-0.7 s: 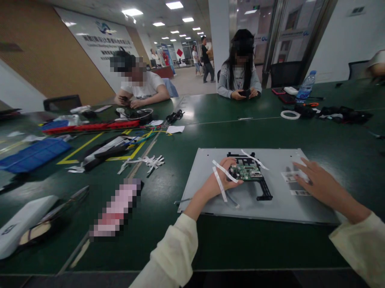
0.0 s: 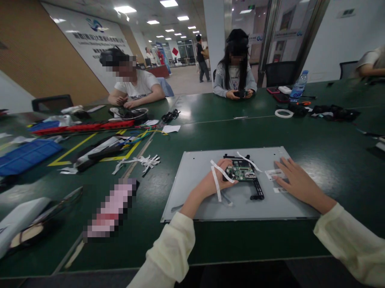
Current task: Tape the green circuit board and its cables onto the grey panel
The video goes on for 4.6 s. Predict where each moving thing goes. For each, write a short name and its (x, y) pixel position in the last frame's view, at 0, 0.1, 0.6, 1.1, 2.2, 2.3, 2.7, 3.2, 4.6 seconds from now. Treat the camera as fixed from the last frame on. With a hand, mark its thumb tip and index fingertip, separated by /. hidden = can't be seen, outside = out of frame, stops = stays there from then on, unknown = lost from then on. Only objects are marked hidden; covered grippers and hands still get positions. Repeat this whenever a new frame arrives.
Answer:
white tape strip: (222, 170) (222, 170) (218, 171) (238, 159) (238, 161) (238, 160) (237, 160) (238, 161) (234, 161)
white tape strip: (217, 184) (216, 182) (212, 183) (234, 169) (234, 169) (234, 169) (234, 170) (236, 171) (234, 176)
left hand: (237, 183)/(236, 169) (236, 183)/(236, 169) (233, 181)/(231, 164) (242, 162)/(247, 157) (242, 163)/(245, 157) (242, 163)/(246, 157) (242, 163)/(245, 156) (242, 163)/(245, 157) (239, 165)/(244, 151)
right hand: (276, 179)/(276, 162) (276, 178)/(276, 162) (278, 178)/(277, 163) (260, 169)/(252, 162) (265, 170)/(255, 167) (265, 169)/(255, 167) (264, 170)/(255, 168) (262, 171)/(255, 170) (246, 170)/(244, 164)

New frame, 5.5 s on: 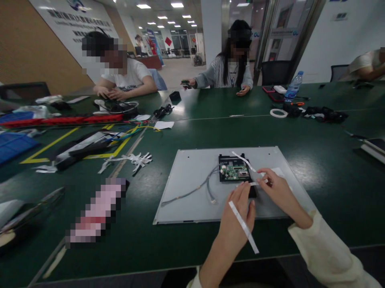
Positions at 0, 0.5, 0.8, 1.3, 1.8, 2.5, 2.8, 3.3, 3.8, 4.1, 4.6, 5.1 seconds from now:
white tape strip: (254, 184) (255, 184) (248, 179) (249, 186) (248, 185) (253, 184) (253, 184) (256, 186) stops
white tape strip: (244, 226) (246, 228) (236, 229) (250, 232) (251, 231) (253, 230) (253, 227) (252, 229) (249, 229) (238, 223) (236, 219) (217, 173)
left hand: (252, 204)/(255, 185) (254, 205)/(253, 185) (241, 199)/(238, 180) (257, 208)/(254, 190) (258, 207)/(253, 188) (261, 208)/(252, 189) (258, 205)/(250, 189) (257, 206)/(251, 189) (255, 205)/(251, 189) (246, 196)/(246, 186) (220, 195)/(219, 184) (204, 194)/(204, 182)
right hand: (259, 180)/(258, 174) (259, 180)/(257, 175) (264, 175)/(261, 170) (259, 181)/(256, 178) (260, 180)/(256, 176) (260, 181)/(259, 179) (263, 183)/(263, 179) (268, 195)/(262, 182) (272, 206)/(265, 190) (255, 230)/(247, 221) (254, 232)/(247, 227) (224, 189)/(217, 179)

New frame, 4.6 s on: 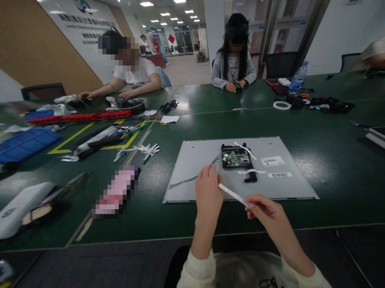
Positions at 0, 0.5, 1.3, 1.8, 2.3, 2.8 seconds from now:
white tape strip: (233, 194) (217, 157) (210, 151) (210, 164) (210, 160) (210, 160)
left hand: (219, 177)/(219, 167) (205, 177)/(205, 167) (203, 177)/(213, 168) (202, 177)/(208, 159) (203, 177)/(205, 156) (206, 179)/(214, 163)
right hand: (249, 204)/(243, 202) (223, 170)/(217, 162) (214, 169)/(210, 155) (213, 175)/(210, 169) (213, 172)/(209, 160) (213, 173)/(209, 170)

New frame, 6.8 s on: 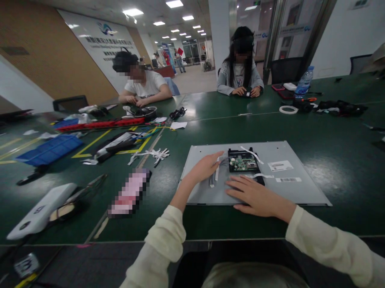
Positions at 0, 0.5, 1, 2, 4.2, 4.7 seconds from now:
grey metal panel: (247, 171) (244, 170) (260, 162) (313, 155) (324, 148) (324, 148)
left hand: (219, 162)/(224, 153) (218, 169)/(224, 156) (209, 159)/(209, 144) (212, 164)/(212, 148) (213, 163)/(215, 152) (213, 163)/(216, 153)
right hand: (238, 209)/(226, 195) (235, 206)/(224, 192) (237, 183)/(230, 171) (280, 145)/(284, 143) unknown

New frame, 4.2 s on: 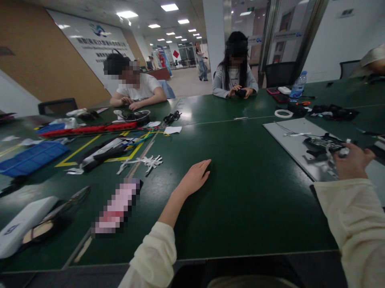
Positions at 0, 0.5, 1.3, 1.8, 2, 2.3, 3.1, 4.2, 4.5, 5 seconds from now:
green circuit board with black bracket and cables: hidden hidden (289, 140) (243, 169) (235, 174) (236, 173) (232, 176) stops
white tape strip: (320, 160) (320, 160) (320, 160) (320, 160) (320, 160) (320, 160) (324, 163) (202, 192) (211, 186) (213, 179)
left hand: (209, 172)/(212, 161) (209, 172)/(212, 161) (209, 171)/(211, 160) (209, 161)/(210, 156) (212, 170)/(211, 161) (212, 172)/(209, 159) (210, 167)/(210, 159) (225, 181)/(229, 166) (237, 188)/(234, 161) (235, 187)/(233, 159)

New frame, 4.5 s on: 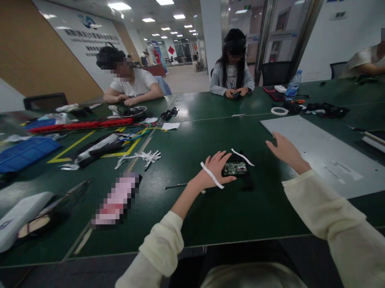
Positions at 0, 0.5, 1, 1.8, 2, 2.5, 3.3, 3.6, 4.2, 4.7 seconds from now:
grey metal panel: (319, 152) (319, 152) (306, 153) (259, 165) (242, 168) (230, 171) stops
green circuit board with black bracket and cables: (235, 168) (234, 166) (234, 165) (226, 151) (225, 151) (230, 158) (232, 160) (230, 160) (233, 159) (233, 160)
white tape strip: (212, 175) (213, 169) (211, 168) (199, 162) (198, 163) (205, 166) (210, 167) (208, 166) (211, 167) (212, 168)
left hand: (235, 179)/(232, 155) (234, 178)/(232, 152) (233, 177)/(230, 152) (225, 166)/(220, 140) (225, 166)/(220, 141) (229, 172)/(224, 148) (232, 175)/(227, 148) (229, 173)/(224, 147) (232, 173)/(227, 148) (233, 174)/(227, 148)
right hand: (268, 144)/(272, 134) (290, 146)/(293, 145) (278, 153)/(281, 146) (243, 183)/(237, 166) (237, 196)/(229, 176) (235, 209)/(225, 202) (258, 162)/(258, 152) (260, 163)/(258, 153) stops

